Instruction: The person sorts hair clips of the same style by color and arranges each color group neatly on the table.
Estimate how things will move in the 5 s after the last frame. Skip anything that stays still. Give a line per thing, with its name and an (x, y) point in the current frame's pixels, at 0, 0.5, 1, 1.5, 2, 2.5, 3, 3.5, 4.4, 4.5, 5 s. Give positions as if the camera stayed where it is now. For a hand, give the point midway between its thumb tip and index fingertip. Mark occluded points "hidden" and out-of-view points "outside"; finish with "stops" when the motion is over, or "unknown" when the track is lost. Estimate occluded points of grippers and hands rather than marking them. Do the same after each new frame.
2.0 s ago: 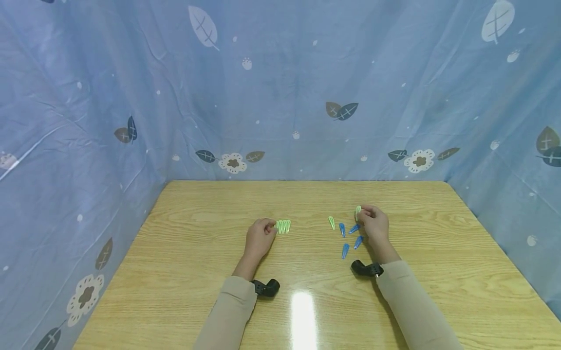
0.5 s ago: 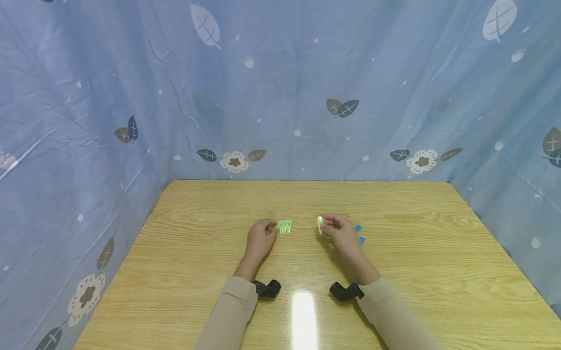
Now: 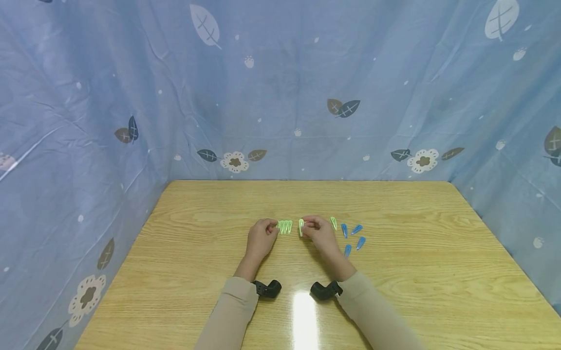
right hand: (303, 225) (299, 226) (298, 225) (298, 225) (298, 225) (301, 224) (323, 221) (339, 217) (335, 219) stops

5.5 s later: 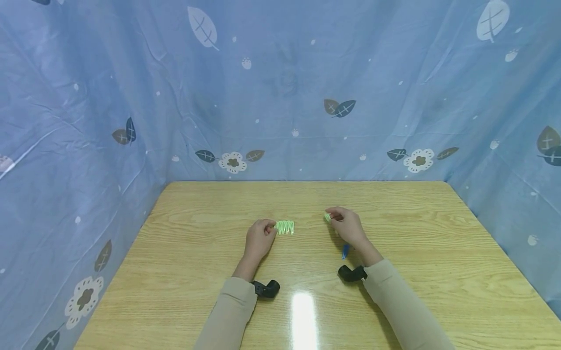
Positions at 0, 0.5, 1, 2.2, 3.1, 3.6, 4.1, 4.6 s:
light green snap hair clip: (328, 219) (320, 222) (303, 230) (296, 226) stops
left hand: (277, 228) (277, 228) (277, 227) (277, 227) (277, 228) (276, 223) (307, 235) (345, 249)
right hand: (330, 216) (322, 220) (305, 228) (299, 225) (299, 225) (305, 225) (336, 231) (368, 237)

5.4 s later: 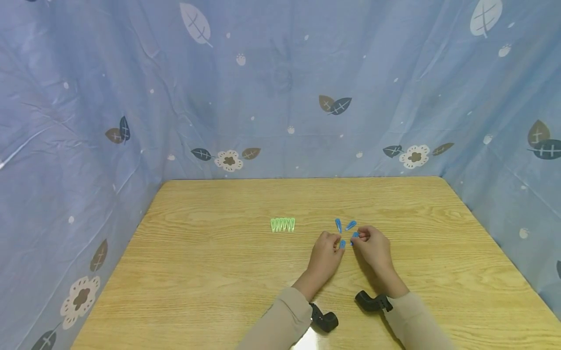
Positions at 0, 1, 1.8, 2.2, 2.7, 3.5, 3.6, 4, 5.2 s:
blue snap hair clip: (343, 245) (337, 237) (297, 237) (275, 235) (272, 237) stops
blue snap hair clip: (355, 237) (356, 236) (355, 236) (356, 236) (356, 236) (356, 235) (356, 235) (355, 236) (299, 240)
left hand: (345, 245) (339, 238) (299, 235) (278, 234) (273, 236) (274, 238) stops
right hand: (359, 236) (358, 238) (359, 237) (359, 237) (359, 237) (359, 236) (359, 237) (358, 235) (301, 238)

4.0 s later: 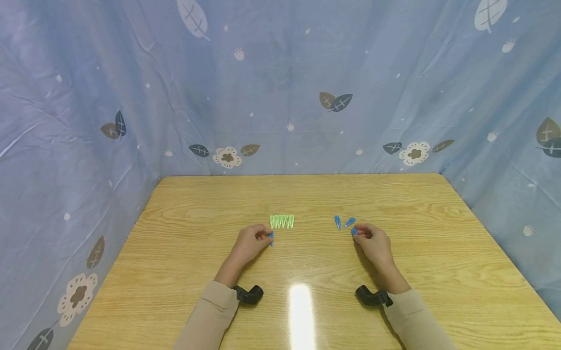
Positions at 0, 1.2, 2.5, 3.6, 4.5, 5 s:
blue snap hair clip: (354, 233) (298, 237) (276, 237) stops
right hand: (357, 233) (300, 236) (278, 236) (304, 230) (357, 222) (357, 222)

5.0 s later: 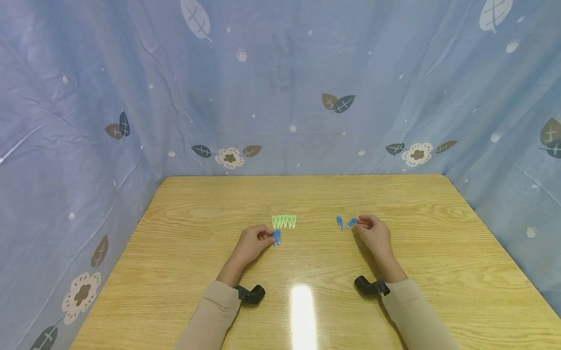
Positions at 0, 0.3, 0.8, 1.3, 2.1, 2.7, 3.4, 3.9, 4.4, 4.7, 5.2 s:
blue snap hair clip: (352, 223) (353, 222) (353, 222) (354, 218) (337, 219) (308, 228) (286, 235) stops
right hand: (359, 222) (357, 221) (358, 221) (357, 218) (340, 217) (310, 226) (288, 234) (286, 235) (285, 235) (285, 235) (293, 230)

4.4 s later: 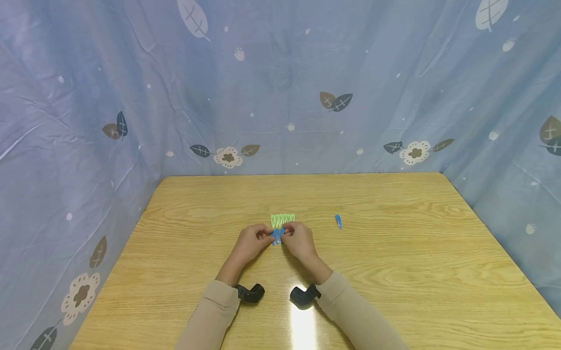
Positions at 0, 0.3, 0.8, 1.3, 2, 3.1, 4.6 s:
blue snap hair clip: (338, 221) (338, 221) (338, 221) (338, 221) (338, 221) (338, 215) (289, 231)
right hand: (284, 234) (284, 234) (292, 229) (319, 222) (344, 218) (341, 215) (291, 231)

